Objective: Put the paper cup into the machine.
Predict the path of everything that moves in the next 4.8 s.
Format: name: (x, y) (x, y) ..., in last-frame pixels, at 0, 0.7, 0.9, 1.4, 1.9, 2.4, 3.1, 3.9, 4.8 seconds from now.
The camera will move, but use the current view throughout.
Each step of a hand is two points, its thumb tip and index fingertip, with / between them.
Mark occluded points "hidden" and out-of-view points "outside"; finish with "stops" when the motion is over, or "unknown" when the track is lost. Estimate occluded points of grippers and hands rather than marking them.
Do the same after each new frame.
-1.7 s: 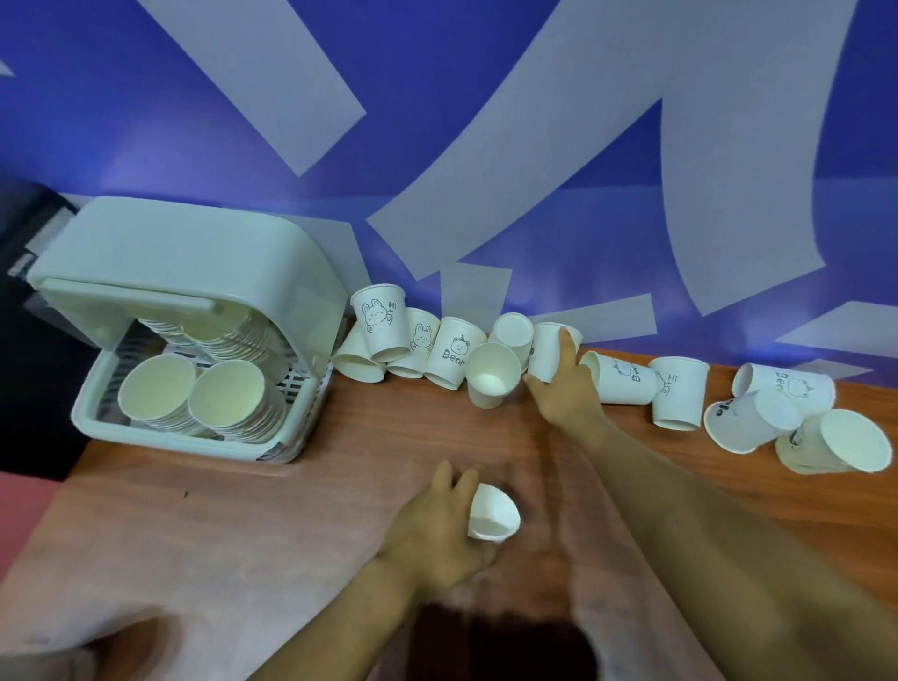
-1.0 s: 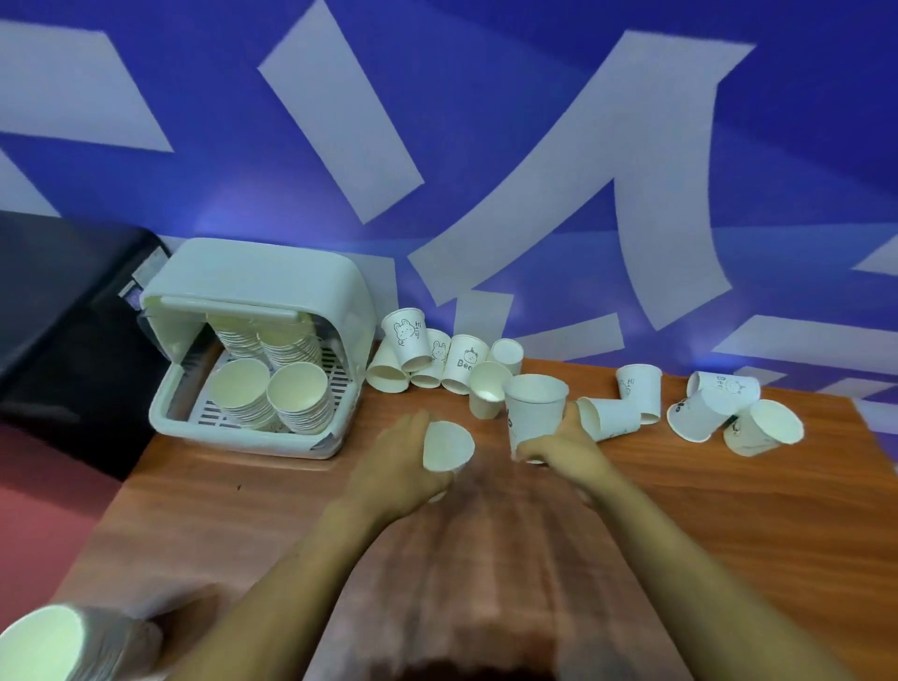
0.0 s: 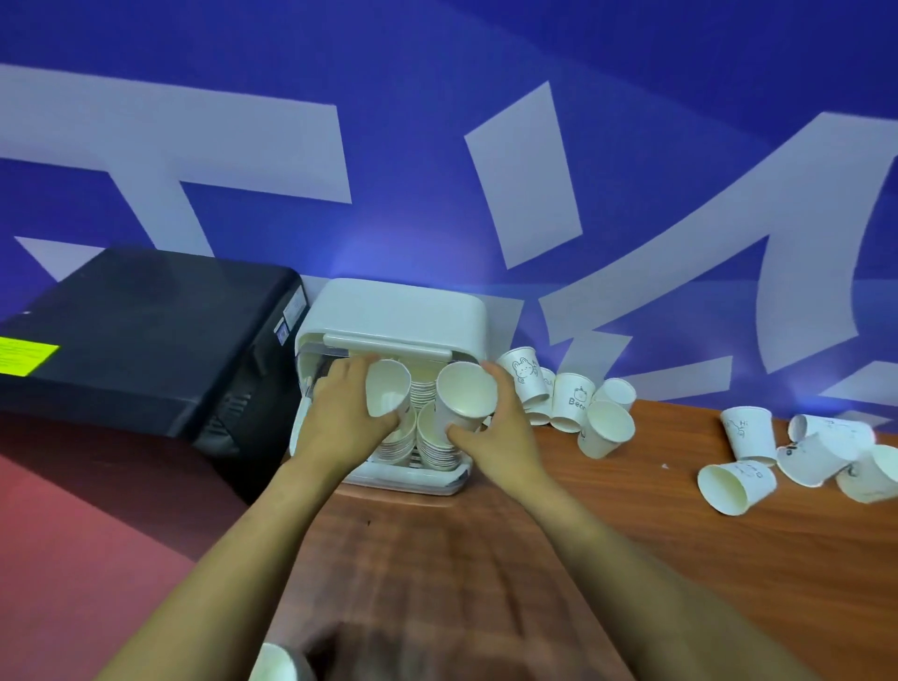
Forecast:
white paper cup: (386, 390) (397, 421) (394, 420) (386, 418) (386, 418) (386, 418) (386, 418) hidden hidden
white paper cup: (463, 400) (445, 427) (446, 423) (446, 423) (446, 423) (446, 423) (446, 423) hidden hidden
white paper cup: (605, 428) (605, 428) (605, 428) (605, 428) (601, 429) (591, 432) (547, 474) (380, 397) (401, 423)
white paper cup: (737, 486) (737, 486) (737, 486) (737, 486) (734, 471) (724, 475) (658, 494) (450, 410) (442, 426)
left hand: (401, 408)/(378, 354) (415, 452)/(385, 379) (453, 442)/(438, 372) (606, 494)/(598, 422) (630, 457)/(615, 393) (632, 437)/(614, 394) (598, 497)/(571, 439) (393, 412)/(374, 355) (405, 438)/(391, 383)
right hand: (447, 432)/(480, 364) (446, 467)/(467, 400) (487, 473)/(502, 421) (679, 529)/(686, 473) (744, 497)/(716, 438) (728, 485)/(701, 433) (659, 524)/(651, 448) (436, 431)/(462, 362) (426, 451)/(458, 393)

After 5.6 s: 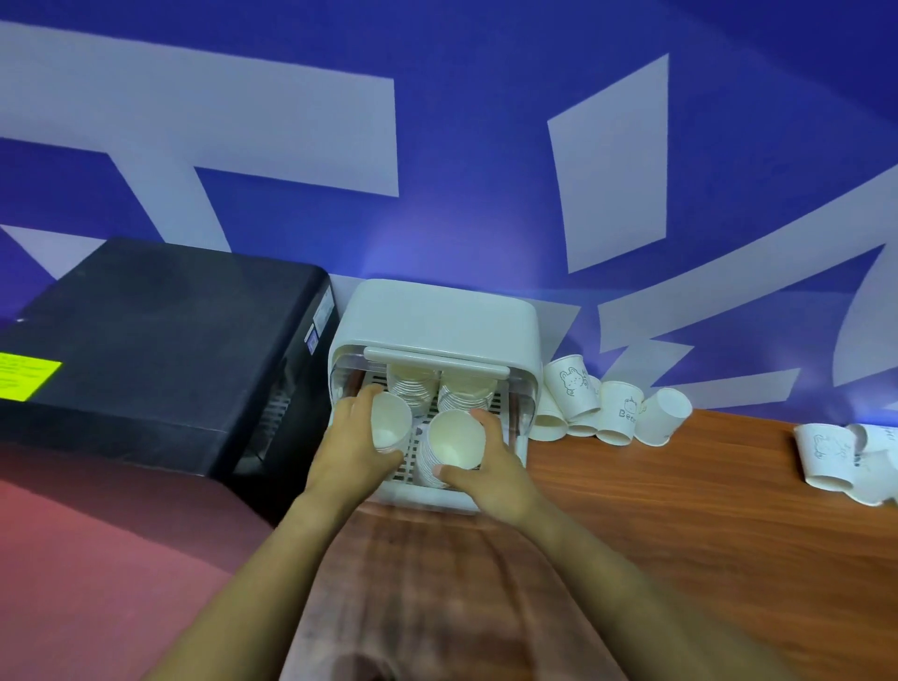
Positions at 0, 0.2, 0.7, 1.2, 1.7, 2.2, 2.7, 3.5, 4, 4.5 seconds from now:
white paper cup: (389, 423) (366, 416) (363, 417) (354, 418) stops
white paper cup: (455, 441) (421, 424) (418, 411) stops
stack of paper cups: (389, 435) (366, 428) (364, 431) stops
stack of paper cups: (448, 452) (417, 436) (417, 424) stops
white paper cup with rabbit drawing: (571, 386) (571, 386) (571, 386) (571, 386) (571, 386) (576, 376) (575, 384) (530, 427) (481, 449) (488, 466)
white paper cup with bear drawing: (619, 411) (619, 411) (619, 411) (619, 411) (619, 411) (608, 405) (606, 415) (613, 419) (596, 472) (590, 482)
left hand: (400, 452)/(383, 389) (380, 442)/(360, 381) (393, 457)/(378, 390) (586, 527)/(571, 463) (641, 439)/(598, 390) (600, 383)/(566, 340) (582, 375)/(575, 352) (539, 444)/(540, 434) (487, 471)/(491, 459) (505, 484)/(508, 462)
right hand: (436, 467)/(467, 409) (400, 454)/(437, 390) (459, 486)/(474, 441) (644, 548)/(645, 513) (700, 477)/(692, 438) (603, 406)/(596, 367) (590, 408)/(581, 360) (650, 422)/(644, 422) (638, 480)/(645, 486) (626, 490)/(622, 484)

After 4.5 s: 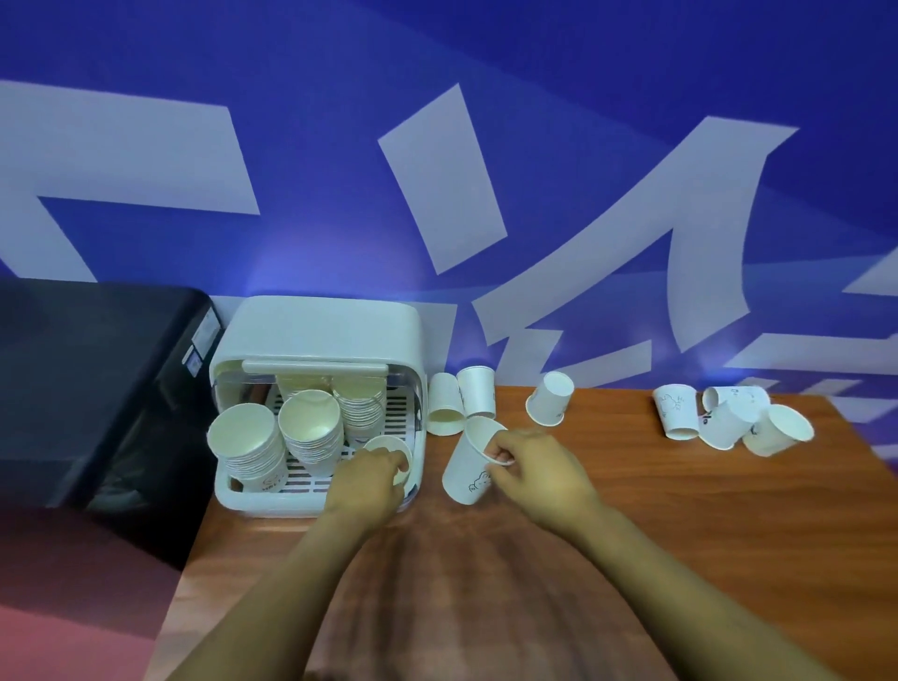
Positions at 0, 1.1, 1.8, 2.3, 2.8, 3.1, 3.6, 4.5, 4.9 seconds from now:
white paper cup with bear drawing: (474, 461) (378, 458) stops
white paper cup: (445, 403) (445, 403) (445, 403) (449, 385) (455, 388) (479, 411) (478, 449) (471, 502) (453, 450)
white paper cup with rabbit drawing: (477, 392) (477, 392) (477, 392) (481, 392) (491, 394) (504, 393) (514, 414) (533, 490) (519, 441)
left hand: (401, 476)/(405, 456) (348, 487)/(347, 459) (490, 440)/(473, 393) (475, 422)/(446, 389) (473, 421)/(459, 389) (492, 419)/(465, 403) (497, 457)/(464, 419) (489, 522)/(466, 479) (477, 464)/(451, 417)
right hand: (493, 458)/(491, 455) (422, 473)/(412, 458) (510, 417)/(509, 388) (477, 387)/(496, 372) (483, 389)/(508, 367) (496, 389)/(518, 365) (506, 437)/(518, 380) (528, 521)/(533, 456) (510, 465)/(519, 409)

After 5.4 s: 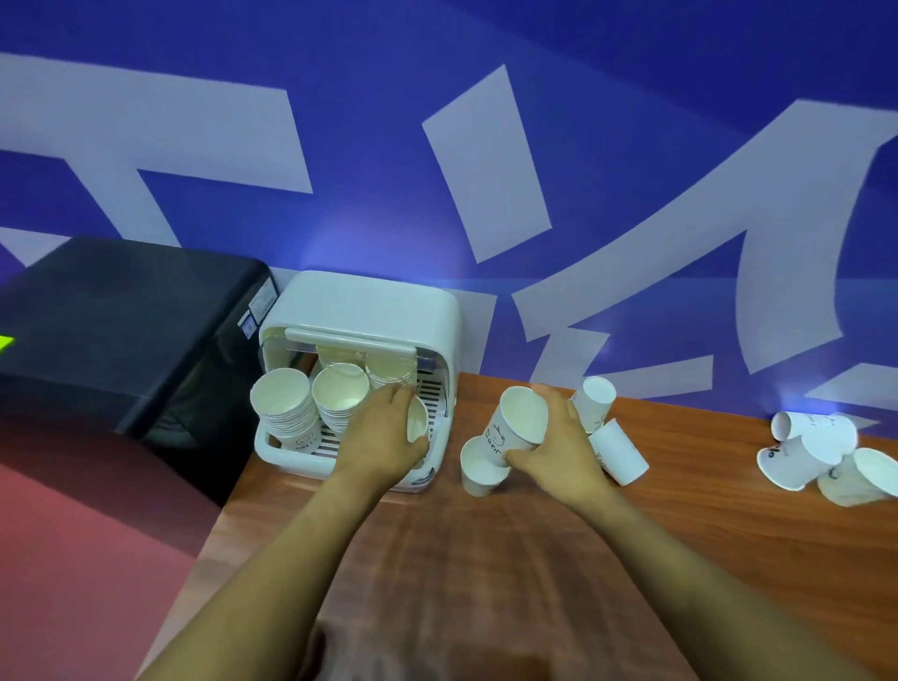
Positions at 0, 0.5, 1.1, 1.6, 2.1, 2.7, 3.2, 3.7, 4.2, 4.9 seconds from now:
white paper cup: (410, 421) (407, 434) (386, 444) hidden hidden hidden hidden hidden hidden hidden
white paper cup with rabbit drawing: (515, 425) (476, 429) (403, 423) (405, 432) stops
white paper cup: (483, 468) (483, 468) (483, 468) (483, 468) (497, 465) (491, 466) (487, 467) (503, 469) (494, 484) (390, 408)
white paper cup with rabbit drawing: (617, 452) (617, 452) (617, 452) (617, 452) (594, 468) (600, 457) (590, 471) (601, 485) (569, 467) (492, 434)
left hand: (425, 435)/(412, 384) (410, 462)/(401, 403) (354, 451)/(341, 388) (415, 486)/(408, 422) (517, 497)/(511, 438) (502, 469)/(511, 419) (492, 458)/(491, 416) (515, 463)/(507, 420) (511, 506)/(500, 436) (409, 421)/(390, 366)
right hand: (504, 458)/(526, 389) (463, 460)/(487, 391) (389, 448)/(414, 389) (449, 469)/(463, 422) (574, 480)/(578, 436) (584, 472)/(594, 423) (581, 478)/(588, 440) (588, 488)/(600, 455) (559, 485)/(574, 412) (478, 453)/(508, 399)

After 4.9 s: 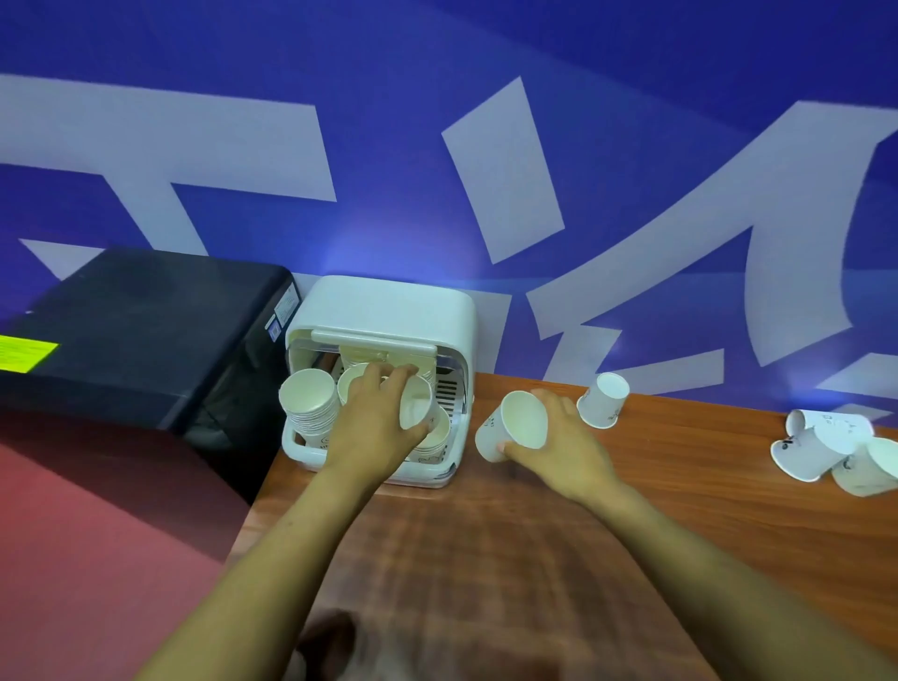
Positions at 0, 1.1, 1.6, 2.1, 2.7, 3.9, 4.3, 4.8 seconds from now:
white paper cup: (414, 403) (407, 427) hidden hidden hidden hidden hidden hidden
white paper cup with rabbit drawing: (511, 427) (428, 403) (426, 424) stops
white paper cup: (603, 400) (603, 400) (603, 400) (603, 400) (610, 398) (629, 431) (645, 490) (554, 490)
white paper cup with percent sign: (811, 452) (811, 452) (811, 452) (811, 452) (806, 452) (755, 456) (741, 471) (658, 481)
left hand: (432, 415)/(412, 363) (397, 445)/(391, 390) (413, 450)/(411, 392) (578, 475)/(571, 416) (671, 442)/(655, 390) (674, 452)/(625, 401) (696, 523)/(649, 449) (589, 521)/(552, 433)
right hand: (499, 445)/(526, 392) (408, 421)/(435, 359) (447, 465)/(464, 409) (627, 488)/(622, 451) (818, 465)/(794, 420) (798, 463)/(792, 421) (780, 506)/(779, 425) (670, 523)/(684, 440)

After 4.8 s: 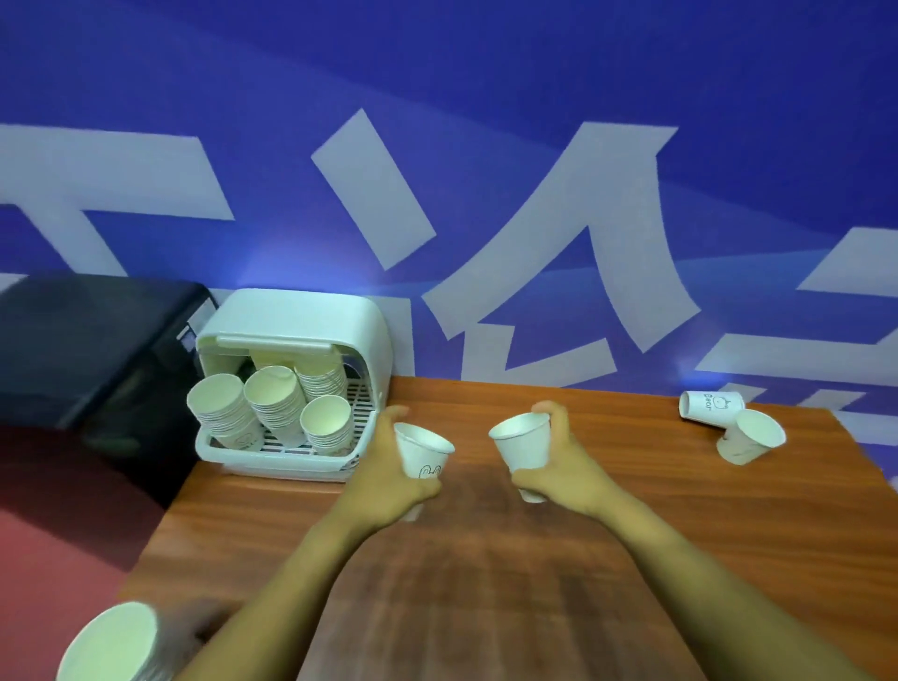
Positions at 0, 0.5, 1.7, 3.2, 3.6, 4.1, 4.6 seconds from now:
white paper cup: (420, 462) (272, 434) (305, 408) hidden hidden hidden hidden
white paper cup with percent sign: (525, 452) (380, 444) (358, 393) (311, 416) (311, 416) (311, 416) hidden
left hand: (439, 483)/(409, 408) (291, 424)/(256, 397) (303, 434)/(289, 375) (401, 475)/(394, 428) (598, 537)/(579, 485) (630, 516)/(616, 477) (720, 446)/(703, 410)
right hand: (514, 481)/(530, 409) (351, 425)/(389, 408) (332, 412)/(356, 362) (471, 509)/(474, 472) (678, 554)/(667, 516) (735, 537)/(728, 497) (788, 470)/(786, 430)

